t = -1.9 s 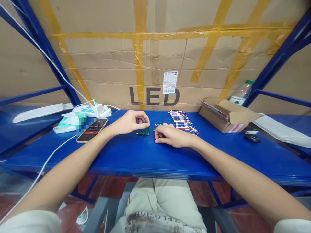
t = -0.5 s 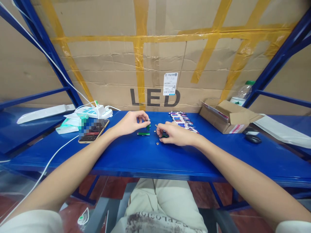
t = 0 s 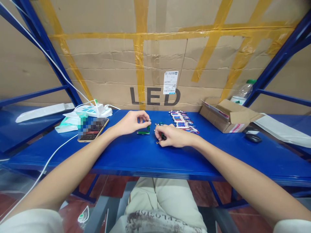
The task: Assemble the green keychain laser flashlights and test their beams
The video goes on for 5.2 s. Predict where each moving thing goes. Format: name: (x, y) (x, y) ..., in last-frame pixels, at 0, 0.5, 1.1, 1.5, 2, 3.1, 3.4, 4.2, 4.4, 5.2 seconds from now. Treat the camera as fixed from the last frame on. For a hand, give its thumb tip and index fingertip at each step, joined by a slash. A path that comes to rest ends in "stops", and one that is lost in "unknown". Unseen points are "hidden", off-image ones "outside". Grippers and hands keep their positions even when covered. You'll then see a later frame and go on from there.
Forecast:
green laser flashlight body: (145, 121) (145, 121) (147, 124) (146, 123) (146, 123) (148, 127) (150, 128) stops
silver button battery: hidden hidden hidden hidden (165, 142) (162, 129) (163, 127) (160, 129) stops
left hand: (151, 123)/(148, 122) (151, 123)/(148, 122) (153, 127)/(150, 125) (153, 126)/(149, 124) (152, 126)/(149, 124) (156, 130)/(155, 127) (157, 132)/(157, 130) (160, 135)/(158, 132) (160, 135)/(158, 132) (158, 133)/(157, 130)
right hand: (161, 143)/(160, 140) (164, 142)/(163, 138) (165, 142)/(164, 139) (165, 143)/(165, 141) (166, 144)/(166, 140) (167, 131)/(164, 125) (164, 130)/(164, 121) (160, 132)/(158, 121) (160, 132)/(157, 121) (160, 128)/(159, 121)

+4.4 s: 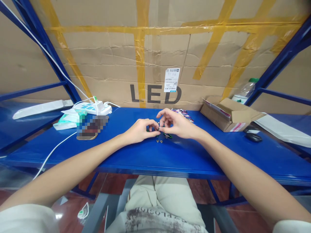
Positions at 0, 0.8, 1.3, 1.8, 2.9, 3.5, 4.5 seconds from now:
green laser flashlight body: (153, 129) (152, 127) (150, 125) (147, 121) (152, 128) (147, 119) (150, 123)
silver button battery: (157, 141) (157, 141) (157, 141) (157, 141) (157, 141) (157, 141) (160, 124)
silver button battery: (161, 141) (161, 141) (161, 141) (161, 141) (159, 128) hidden hidden
left hand: (160, 133)/(158, 131) (158, 131)/(157, 129) (157, 129)/(156, 126) (154, 123)/(151, 121) (158, 132)/(158, 130) (153, 121)/(150, 119) (156, 126)/(156, 124)
right hand: (160, 130)/(158, 119) (160, 127)/(159, 119) (164, 126)/(163, 122) (163, 143)/(161, 137) (161, 130)/(161, 120) (162, 135)/(159, 129) (163, 125)/(164, 121)

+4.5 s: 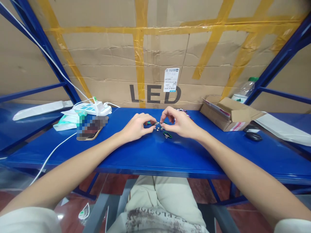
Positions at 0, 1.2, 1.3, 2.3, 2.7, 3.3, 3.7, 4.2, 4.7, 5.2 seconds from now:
silver flashlight tip cap: hidden hidden hidden (165, 136) (162, 119) (160, 122) (159, 123) stops
right hand: (163, 125)/(164, 121) (164, 125)/(160, 122) (164, 125)/(160, 122) (169, 138)/(166, 137) (162, 120)/(163, 118) (161, 122)/(161, 120) (160, 123)/(160, 120) (158, 123)/(161, 121) (161, 123)/(162, 121) (158, 126)/(163, 121)

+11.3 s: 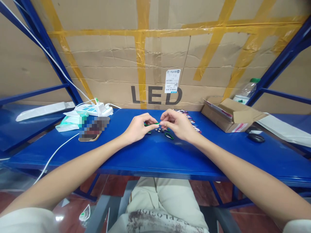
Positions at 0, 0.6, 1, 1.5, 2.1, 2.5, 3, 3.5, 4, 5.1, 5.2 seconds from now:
green laser flashlight body: (154, 124) (153, 125) (152, 121) (153, 121) (153, 119) (154, 119) (153, 122) (155, 135) (155, 140) stops
silver flashlight tip cap: (160, 124) (161, 123) (159, 120) (156, 114) (155, 111) (153, 111) (157, 115) (162, 136) (161, 141) stops
left hand: (161, 125)/(157, 125) (160, 125)/(157, 125) (158, 122)/(157, 122) (157, 115)/(158, 120) (156, 112)/(157, 117) (157, 114)/(156, 117) (159, 117)/(157, 119) (161, 139)/(160, 137) (161, 143)/(159, 143) (159, 136)/(157, 138) (157, 131)/(155, 134)
right hand: (160, 123)/(162, 121) (157, 124)/(164, 121) (163, 120)/(163, 120) (168, 124)/(164, 124) (169, 119)/(165, 118) (170, 118)/(166, 118) (170, 119)/(165, 118) (169, 119)/(165, 119) stops

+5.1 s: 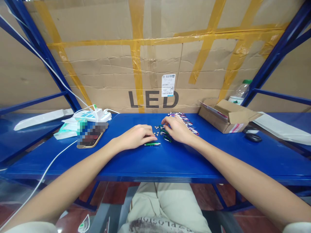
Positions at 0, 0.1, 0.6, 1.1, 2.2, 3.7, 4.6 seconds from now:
green laser flashlight body: (152, 144) (152, 144) (152, 144) (153, 143) (149, 129) stops
silver flashlight tip cap: (159, 144) (159, 144) (159, 144) (159, 144) (156, 128) stops
green keychain end cap: hidden hidden hidden (166, 137) (160, 123) (159, 123) (157, 123)
left hand: (157, 139)/(155, 142) (155, 135)/(153, 138) (158, 143)/(155, 140) (158, 147)/(156, 144) (156, 129)/(153, 129) (155, 126)/(155, 126) (157, 129)/(153, 127)
right hand: (166, 124)/(162, 125) (166, 124)/(162, 125) (166, 130)/(166, 131) (169, 141)/(170, 143) (164, 122)/(159, 121) (159, 127)/(156, 125) (157, 126)/(156, 124)

